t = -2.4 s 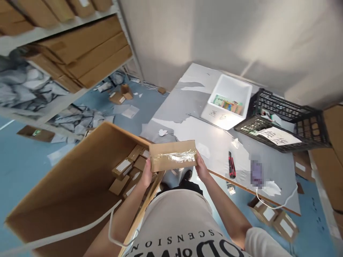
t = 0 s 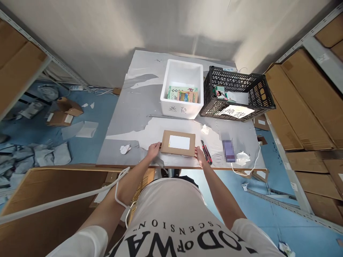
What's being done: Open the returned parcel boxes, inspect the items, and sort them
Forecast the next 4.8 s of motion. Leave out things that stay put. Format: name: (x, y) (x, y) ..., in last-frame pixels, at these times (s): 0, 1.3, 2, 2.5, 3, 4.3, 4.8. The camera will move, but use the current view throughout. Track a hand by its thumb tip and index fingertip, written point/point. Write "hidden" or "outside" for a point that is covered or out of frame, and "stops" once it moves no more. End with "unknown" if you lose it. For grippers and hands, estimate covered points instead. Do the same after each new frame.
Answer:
left hand: (162, 143)/(163, 146) (161, 142)/(164, 145) (163, 144)/(164, 143) (162, 142)/(163, 148) (165, 158)/(164, 153) (166, 153)/(162, 143) (170, 156)/(164, 144)
right hand: (197, 147)/(192, 149) (198, 145)/(195, 147) (195, 148)/(195, 148) (194, 145)/(193, 149) (192, 159)/(191, 150) (195, 152)/(194, 146) (209, 149)/(210, 149)

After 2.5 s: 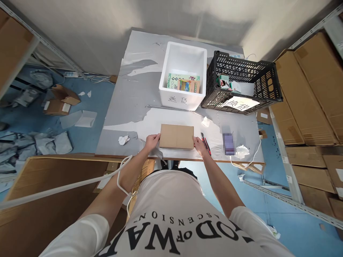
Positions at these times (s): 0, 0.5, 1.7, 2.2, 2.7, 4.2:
red and black utility knife: (206, 144) (206, 144) (206, 144) (208, 141) (170, 134) (204, 141)
left hand: (161, 134)/(161, 140) (163, 150)/(163, 145) (165, 145)/(161, 135) (168, 148)/(162, 136) (173, 147)/(178, 141) (178, 143)/(176, 123)
right hand: (194, 138)/(192, 142) (190, 151)/(190, 143) (194, 145)/(193, 139) (208, 142)/(209, 142) (177, 137)/(168, 131) (203, 146)/(205, 137)

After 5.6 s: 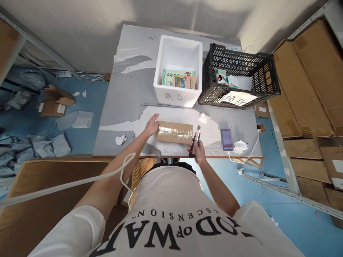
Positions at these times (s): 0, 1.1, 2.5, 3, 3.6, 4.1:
red and black utility knife: (195, 143) (191, 123) (191, 125) (195, 138) (196, 141) (205, 147)
left hand: (159, 121)/(160, 115) (162, 142)/(160, 139) (160, 135)/(154, 130) (171, 140)/(170, 129) stops
right hand: (195, 141)/(195, 140) (193, 124)/(193, 122) (194, 125)/(195, 125) (196, 142)/(198, 133) (200, 149)/(197, 138) (205, 152)/(206, 142)

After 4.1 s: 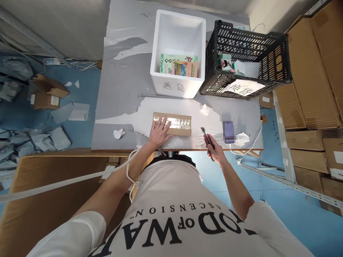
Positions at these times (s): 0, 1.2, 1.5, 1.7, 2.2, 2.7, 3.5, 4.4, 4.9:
small taped cardboard box: (172, 124) (174, 121) (174, 118) (174, 118) (174, 116) (176, 117) (176, 123) (176, 122) (167, 123)
red and black utility knife: (208, 142) (199, 139) stops
white foam wrapping sheet: hidden (168, 122) (168, 122) (168, 122) (168, 122) (168, 122) (168, 122) (165, 126) (164, 141)
left hand: (173, 134)/(171, 122) (167, 134)/(172, 129) (165, 135)/(172, 130) (166, 134)/(172, 129) (158, 130)/(161, 113) (162, 124)/(163, 121) (168, 135)/(155, 111) (170, 133)/(154, 112) (174, 119)/(171, 104)
right hand: (207, 145)/(208, 135) (179, 108)/(180, 110) (182, 105)/(184, 106) (182, 106)/(179, 100) (180, 126)/(177, 123) (184, 129)/(178, 132) (189, 130)/(195, 114) (179, 121)/(176, 120) (178, 110)/(179, 112)

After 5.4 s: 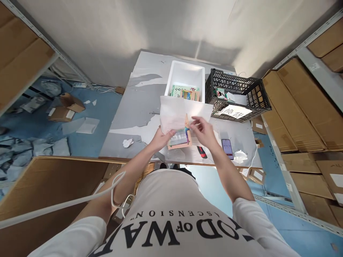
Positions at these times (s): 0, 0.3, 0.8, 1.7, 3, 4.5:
white foam wrapping sheet: (181, 116) (161, 125) (135, 136) stops
pink packet with colorful picture: (180, 136) (182, 132) (188, 131) (190, 138) (185, 131) (195, 90)
left hand: (177, 131)/(178, 125) (157, 128)/(158, 130) (131, 140)/(114, 140) (177, 144)/(179, 143) (175, 141)/(173, 146) (165, 142)/(166, 145)
right hand: (193, 123)/(191, 117) (189, 129)/(188, 130) (195, 127)/(193, 129) (197, 123)/(194, 123) (193, 114)/(187, 112) (203, 89)/(202, 91)

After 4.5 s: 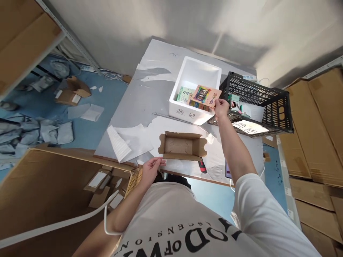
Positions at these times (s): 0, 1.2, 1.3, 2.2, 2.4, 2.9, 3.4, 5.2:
small taped cardboard box: (182, 146) (181, 148) (180, 146) (176, 157) (174, 158) (173, 156) (175, 157) (174, 159)
red and black utility knife: (202, 165) (202, 165) (202, 165) (200, 158) (200, 157) (174, 158) (176, 162) (206, 159)
white foam wrapping sheet: (130, 142) (130, 142) (130, 142) (130, 142) (130, 142) (130, 142) (130, 142) (120, 149)
pink packet with colorful picture: (205, 98) (199, 101) stops
left hand: (162, 159)/(163, 159) (165, 162)/(163, 152) (163, 159)/(162, 152) (166, 159)/(160, 153) (168, 162)/(167, 162) (163, 170)/(168, 165) (164, 170)/(168, 165) (129, 148)/(130, 144)
right hand: (215, 99)/(214, 100) (191, 168)/(192, 159) (191, 168)/(193, 159) unknown

